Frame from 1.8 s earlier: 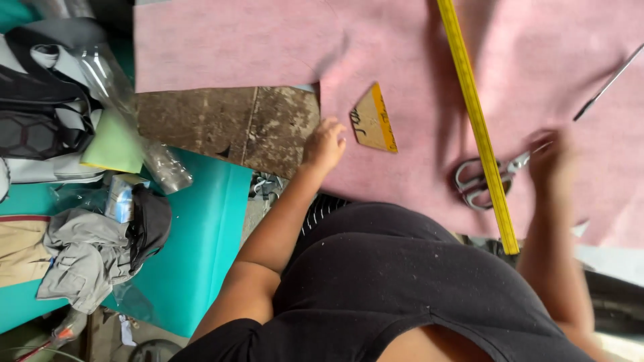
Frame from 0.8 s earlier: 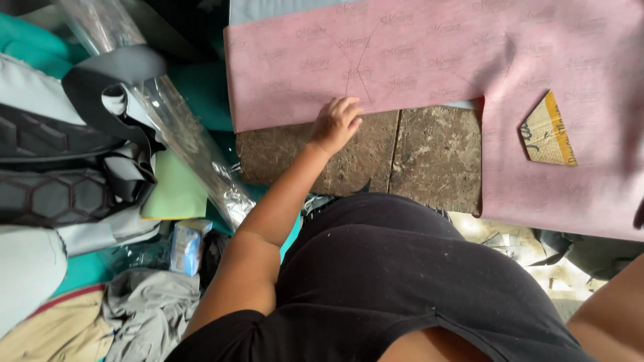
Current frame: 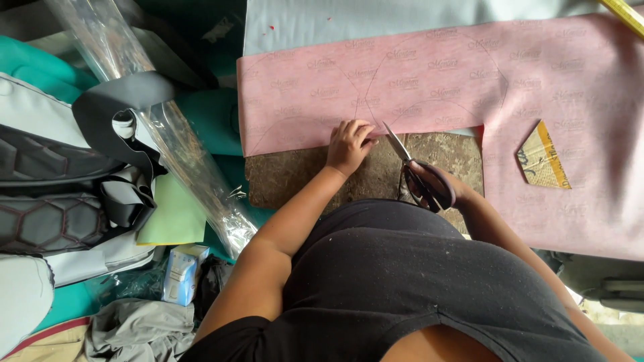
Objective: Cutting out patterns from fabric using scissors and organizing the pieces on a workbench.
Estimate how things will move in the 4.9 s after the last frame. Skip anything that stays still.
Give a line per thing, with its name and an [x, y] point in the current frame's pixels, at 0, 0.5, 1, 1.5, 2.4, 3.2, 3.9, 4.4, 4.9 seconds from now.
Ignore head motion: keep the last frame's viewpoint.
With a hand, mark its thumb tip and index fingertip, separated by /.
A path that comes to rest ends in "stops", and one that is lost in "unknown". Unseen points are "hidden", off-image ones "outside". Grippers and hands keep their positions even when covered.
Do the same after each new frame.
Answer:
dark-handled scissors: [415, 169] [408, 161] [401, 158] [392, 143] [365, 84] [461, 183] [461, 182] [468, 182] [476, 178]
curved pink and red fabric piece: hidden hidden hidden hidden [300, 106] [382, 104] [383, 113] [387, 114] [393, 122]
left hand: [373, 140]/[373, 130] [372, 132]/[374, 133] [371, 131]/[374, 133] [371, 131]/[372, 134] [374, 137]/[375, 136] [424, 146]/[430, 119] [439, 148]/[445, 139] [441, 157]/[450, 150] [445, 168]/[460, 160]
right hand: [405, 163]/[404, 180] [396, 159]/[399, 169] [388, 152]/[392, 164] [376, 135]/[385, 153] [348, 83]/[362, 91] [456, 171]/[448, 180] [456, 168]/[445, 181] [465, 168]/[454, 184] [470, 164]/[460, 180]

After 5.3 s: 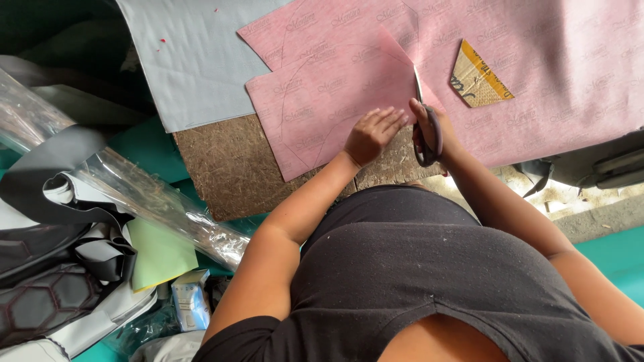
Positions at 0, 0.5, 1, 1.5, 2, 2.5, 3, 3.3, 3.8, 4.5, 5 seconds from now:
dark-handled scissors: [423, 113] [424, 155] [420, 143] [421, 140] [424, 139] [424, 134] [414, 139] [407, 135] [409, 129] [410, 133] [415, 140]
curved pink and red fabric piece: [330, 99] [307, 101] [320, 100] [329, 101] [333, 106] [333, 111] [326, 113] [319, 108] [325, 115] [329, 116] [337, 122]
left hand: [397, 128]/[406, 119] [365, 137]/[376, 115] [381, 148]/[391, 129] [386, 161]/[399, 146] [382, 174]/[395, 164] [373, 184]/[390, 181] [357, 196]/[360, 177] [391, 141]/[373, 101] [386, 149]/[385, 147] [393, 154]/[391, 148] [388, 167]/[388, 165]
right hand: [411, 100]/[411, 122] [410, 149]/[416, 166] [405, 137]/[409, 150] [407, 133]/[411, 148] [409, 132]/[413, 147] [407, 131]/[413, 142] [402, 133]/[406, 147] [395, 129]/[398, 146] [391, 126]/[401, 144] [394, 131]/[405, 143] [398, 137]/[408, 151]

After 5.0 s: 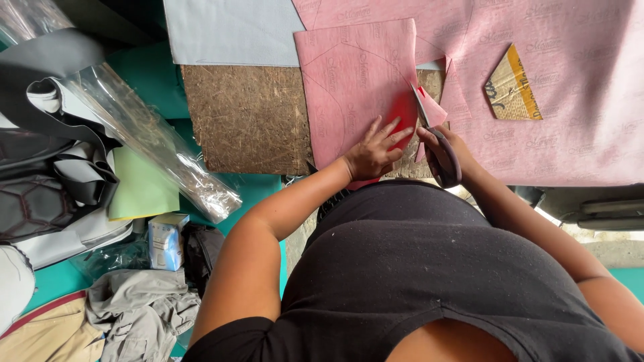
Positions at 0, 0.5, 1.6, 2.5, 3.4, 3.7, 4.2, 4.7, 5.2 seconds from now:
dark-handled scissors: [433, 136] [435, 123] [424, 85] [433, 126] [422, 103] [419, 98] [412, 80] [550, 69] [440, 155]
curved pink and red fabric piece: [357, 96] [371, 100] [369, 102] [338, 96] [333, 97] [329, 98] [327, 100] [357, 78] [390, 54]
curled red and pink fabric strip: hidden hidden hidden [434, 72] [434, 72] [434, 72] [434, 72] [489, 45] [483, 60]
left hand: [396, 156]/[397, 154] [391, 171]/[391, 170] [394, 184]/[392, 174] [357, 136]/[354, 106] [396, 112]/[396, 110] [394, 116]/[393, 114] [390, 122]/[392, 117] unknown
right hand: [416, 128]/[421, 145] [418, 122]/[427, 136] [407, 92]/[420, 97] [421, 117]/[421, 132] [407, 101]/[417, 113] [400, 96]/[413, 105] [398, 70]/[409, 89] [549, 48]/[532, 68] [427, 150]/[430, 160]

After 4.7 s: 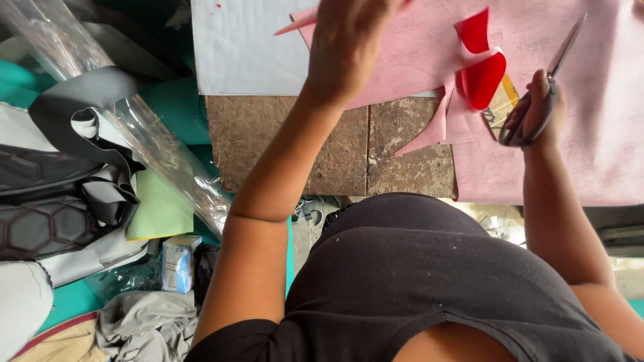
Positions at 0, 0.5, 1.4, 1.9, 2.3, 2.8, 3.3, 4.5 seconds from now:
dark-handled scissors: [541, 90] [445, 172] [421, 187] [416, 178] [411, 171] [407, 171] [411, 171] [530, 164]
curved pink and red fabric piece: [363, 104] [393, 81] [391, 92] [389, 93] [382, 97] [383, 98] [389, 112] [520, 57]
right hand: [538, 72]/[525, 90] [432, 168]/[435, 178] [406, 181]/[410, 197] [403, 169]/[408, 185] [393, 167]/[400, 177] [395, 159]/[394, 177] [402, 159]/[400, 177] [520, 190]/[502, 154]

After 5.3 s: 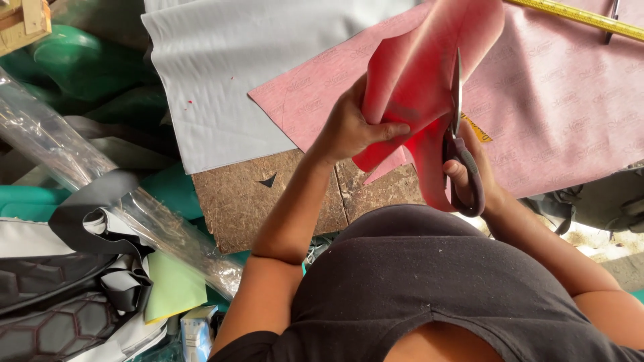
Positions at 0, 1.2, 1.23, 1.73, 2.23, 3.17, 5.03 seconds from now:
dark-handled scissors: [457, 143] [496, 113] [497, 112] [540, 82] [629, 127] [451, 132] [394, 170]
curved pink and red fabric piece: [421, 82] [457, 89] [458, 88] [492, 81] hidden hidden hidden
curled red and pink fabric strip: [394, 99] [394, 99] [394, 99] [394, 99] [428, 85] [466, 87] hidden
tapered pink and red fabric offcut: [431, 171] [460, 175] [460, 176] [490, 163] [431, 103] [418, 100] [284, 176]
left hand: [408, 131]/[394, 78] [451, 167]/[443, 120] [451, 167]/[442, 120] [481, 136]/[476, 103] [445, 111]/[422, 82] [401, 150]/[400, 117] [363, 32]/[366, 13]
right hand: [446, 164]/[435, 129] [471, 120]/[471, 108] [473, 120]/[472, 110] [503, 104]/[516, 95] [617, 95]/[636, 112] [438, 145]/[454, 119] [397, 151]/[384, 165]

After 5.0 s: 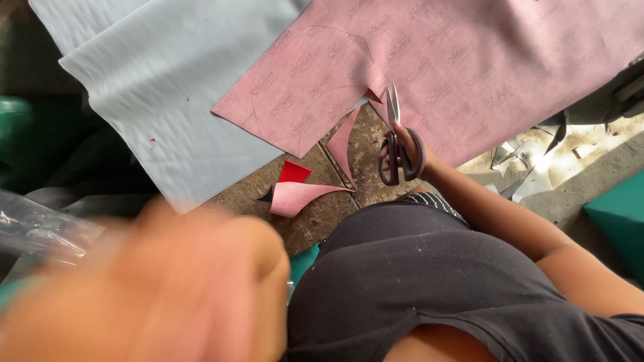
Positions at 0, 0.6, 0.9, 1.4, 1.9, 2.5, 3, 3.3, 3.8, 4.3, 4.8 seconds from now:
dark-handled scissors: [396, 141] [396, 143] [405, 146] [399, 137] [396, 117] [393, 86] [386, 47] [369, 22] [380, 33] [458, 98] [461, 137]
large pink fabric sheet: [458, 60] [458, 62] [451, 62] [456, 62] [454, 50] [444, 44] [461, 23] stops
four-sided pink fabric piece: hidden hidden hidden hidden hidden hidden [302, 90] [301, 89] [318, 100] [359, 66] [373, 84]
left hand: [345, 19]/outside [379, 91]/[380, 86] [381, 84]/[375, 78] [382, 78]/[373, 82] [379, 76]/[371, 82] [378, 78]/[372, 83] [375, 83]/[369, 88] [369, 89]/[364, 92] [383, 106]/[389, 119] [401, 104]/[389, 105] [406, 137]/[394, 133]
right hand: [394, 121]/[383, 138] [390, 130]/[385, 141] [397, 133]/[392, 146] [390, 126]/[386, 139] [385, 106]/[387, 120] [377, 75]/[389, 90] [365, 39]/[377, 54] [347, 17]/[367, 36] [368, 47]/[374, 36] [442, 89]/[447, 97] [449, 123]/[448, 140]

